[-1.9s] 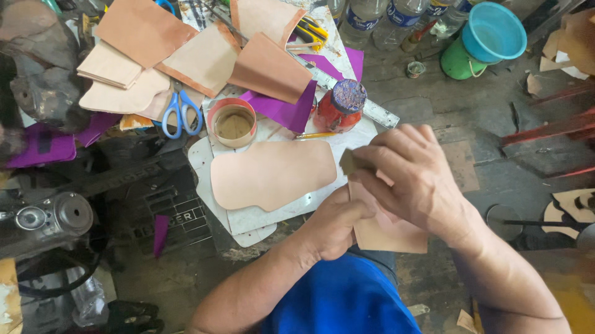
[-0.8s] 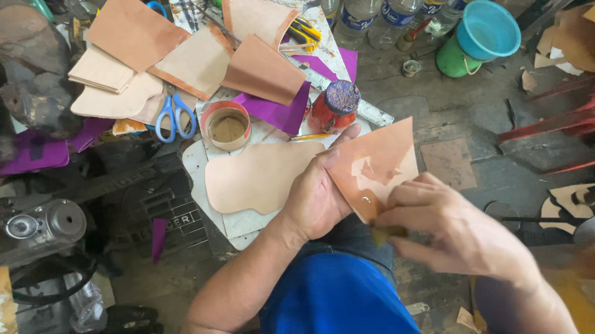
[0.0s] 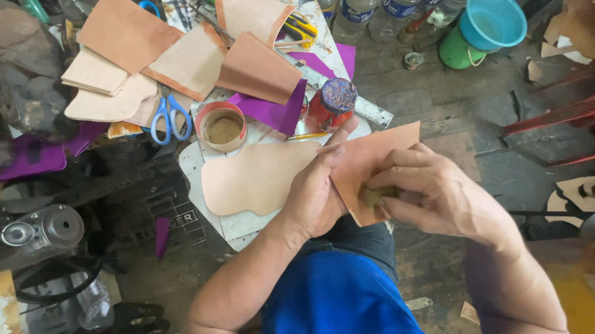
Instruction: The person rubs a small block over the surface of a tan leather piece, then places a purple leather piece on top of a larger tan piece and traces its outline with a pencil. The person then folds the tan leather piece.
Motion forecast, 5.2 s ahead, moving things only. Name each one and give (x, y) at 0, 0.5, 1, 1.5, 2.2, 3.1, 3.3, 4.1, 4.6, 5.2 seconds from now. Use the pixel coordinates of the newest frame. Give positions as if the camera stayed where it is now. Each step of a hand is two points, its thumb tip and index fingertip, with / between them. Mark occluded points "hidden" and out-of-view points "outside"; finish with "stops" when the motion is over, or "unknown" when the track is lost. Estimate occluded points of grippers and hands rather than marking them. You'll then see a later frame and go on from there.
small olive-brown sponge block: (377, 196) (368, 201) (374, 219) (421, 173) (411, 148) (409, 184) (402, 155) (358, 166) (412, 119) (392, 148)
tan trapezoid leather piece: (372, 169) (369, 156) (367, 156) (354, 153) (362, 166) (353, 159) (360, 163) (372, 192) (367, 179) (361, 170)
left hand: (340, 146)/(357, 117) (334, 133)/(347, 109) (329, 134)/(343, 105) (325, 145)/(330, 114) (337, 161)/(340, 129) (326, 155)/(331, 123) (344, 183)/(356, 159) (363, 204)/(372, 175) (348, 199)/(363, 173) (343, 194)/(358, 175)
right hand: (376, 205)/(371, 197) (371, 206)/(366, 191) (374, 218)/(365, 216) (411, 178)/(423, 166) (416, 153)/(412, 141) (401, 187)/(402, 176) (401, 159)/(408, 149) (361, 169)/(363, 160) (414, 119)/(417, 117) (396, 146)/(396, 142)

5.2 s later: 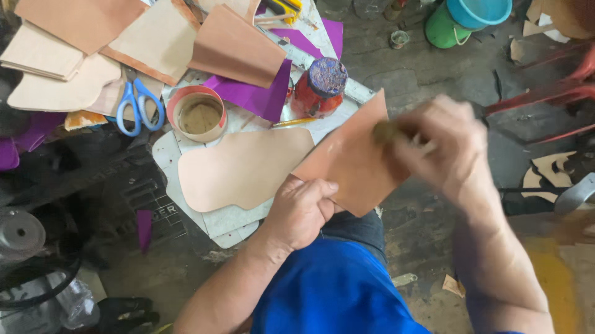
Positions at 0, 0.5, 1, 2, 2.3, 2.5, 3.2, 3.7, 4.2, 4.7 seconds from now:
small olive-brown sponge block: (389, 133) (357, 147) (391, 109) (393, 150) (367, 166) (386, 128) (358, 185) (424, 128) (389, 178) (399, 169)
tan trapezoid leather piece: (355, 157) (357, 173) (358, 162) (369, 167) (349, 142) (362, 140) (357, 122) (351, 136) (361, 144) (361, 146)
left hand: (337, 183)/(352, 162) (345, 185)/(357, 169) (336, 180)/(351, 150) (352, 161)/(370, 132) (333, 118)/(361, 117) (346, 121)/(369, 112) (337, 112)/(352, 109) (340, 136)/(346, 114) (346, 137)/(361, 132) (351, 145)/(353, 138)
right hand: (393, 130)/(393, 126) (360, 156)/(360, 148) (402, 118)/(396, 104) (406, 150)/(398, 140) (372, 164)/(375, 161) (388, 136)/(396, 122) (358, 194)/(361, 181) (428, 128)/(429, 131) (392, 185)/(397, 171) (407, 173)/(405, 171)

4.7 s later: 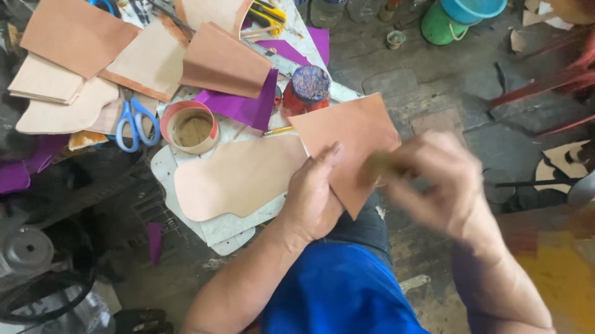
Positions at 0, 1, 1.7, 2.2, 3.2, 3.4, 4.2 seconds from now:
small olive-brown sponge block: (380, 166) (332, 142) (407, 119) (385, 135) (340, 161) (356, 110) (383, 103)
tan trapezoid leather piece: (348, 147) (367, 205) (356, 169) (353, 164) (361, 163) (371, 174) (374, 173)
left hand: (336, 147)/(341, 140) (389, 203)/(380, 187) (350, 169)/(360, 149) (345, 156)/(357, 133) (354, 199)/(368, 168) (350, 207)/(368, 156) (349, 210)/(366, 156)
right hand: (388, 170)/(386, 168) (333, 149)/(337, 136) (407, 125)/(414, 113) (387, 141)/(392, 135) (347, 166)/(350, 165) (359, 113)/(368, 107) (390, 104)/(397, 105)

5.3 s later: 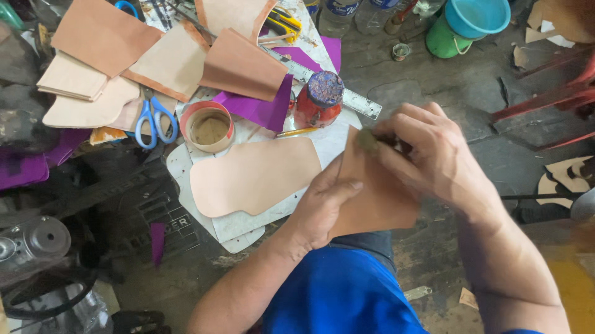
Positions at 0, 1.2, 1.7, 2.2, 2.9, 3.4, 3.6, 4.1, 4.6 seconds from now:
small olive-brown sponge block: (368, 142) (348, 199) (365, 201) (348, 194) (350, 170) (356, 139) (364, 125) (341, 136) (382, 143)
tan trapezoid leather piece: (375, 188) (359, 154) (333, 141) (341, 146) (345, 154) (355, 179) (358, 178) (365, 190) (352, 179)
left hand: (362, 184)/(368, 147) (326, 132)/(350, 120) (295, 119)/(320, 109) (320, 136)/(323, 126) (335, 149)/(344, 140) (355, 177)/(355, 157) (352, 181)/(353, 162) (358, 192)/(362, 177) (332, 184)/(342, 156)
right hand: (370, 144)/(374, 139) (346, 204)/(349, 200) (367, 206)/(364, 198) (347, 197)/(349, 189) (348, 169)/(345, 164) (362, 144)/(359, 137) (367, 135)/(367, 124) (344, 146)/(341, 141) (388, 145)/(387, 140)

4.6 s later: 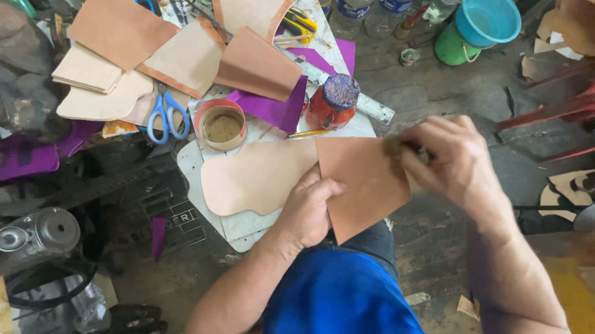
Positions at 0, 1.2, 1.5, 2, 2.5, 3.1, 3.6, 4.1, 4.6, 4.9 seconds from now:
small olive-brown sponge block: (395, 147) (347, 189) (336, 180) (322, 185) (337, 231) (338, 171) (330, 140) (218, 123) stops
tan trapezoid leather piece: (362, 182) (358, 158) (355, 157) (346, 161) (344, 166) (358, 195) (336, 226) (276, 252) (302, 209) (318, 209)
left hand: (342, 186)/(353, 158) (334, 140)/(347, 131) (330, 140)/(348, 135) (307, 117)/(344, 125) (299, 122)/(325, 109) (355, 194)/(359, 178) (319, 235)/(338, 216) (261, 246)/(270, 227) (298, 197)/(297, 192) (312, 194)/(314, 195)
right hand: (402, 149)/(400, 145) (345, 194)/(352, 194) (341, 183)/(341, 181) (325, 189)/(320, 185) (340, 235)/(335, 232) (339, 175)/(335, 169) (323, 146)/(326, 142) (228, 119)/(231, 102) (373, 195)/(359, 158) (362, 202)/(358, 169)

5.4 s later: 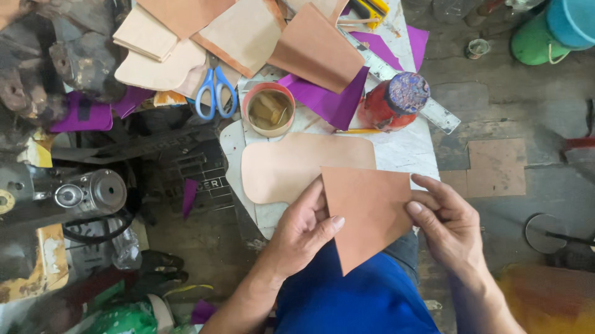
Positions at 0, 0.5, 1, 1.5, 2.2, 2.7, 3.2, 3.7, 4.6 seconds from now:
tan trapezoid leather piece: (365, 213) (423, 220) (416, 206) (373, 187) (353, 178) (351, 178) (351, 179) (349, 181) (345, 173)
large pale rounded leather piece: (307, 168) (307, 166) (315, 183) (312, 188) (299, 190) (298, 190) stops
left hand: (343, 219)/(345, 172) (264, 172)/(247, 146) (273, 204)/(260, 174) (269, 205)/(262, 178) (271, 206)/(262, 182) (270, 205)/(262, 180) (270, 203)/(262, 180) (279, 197)/(265, 174) (332, 219)/(334, 214)
right hand: (412, 207)/(415, 178) (469, 206)/(458, 189) (464, 187)/(455, 171) (415, 163)/(406, 148) (392, 152)/(383, 138) (392, 155)/(381, 140) (392, 156)/(381, 141) (387, 159)/(384, 144) (363, 121)/(368, 121)

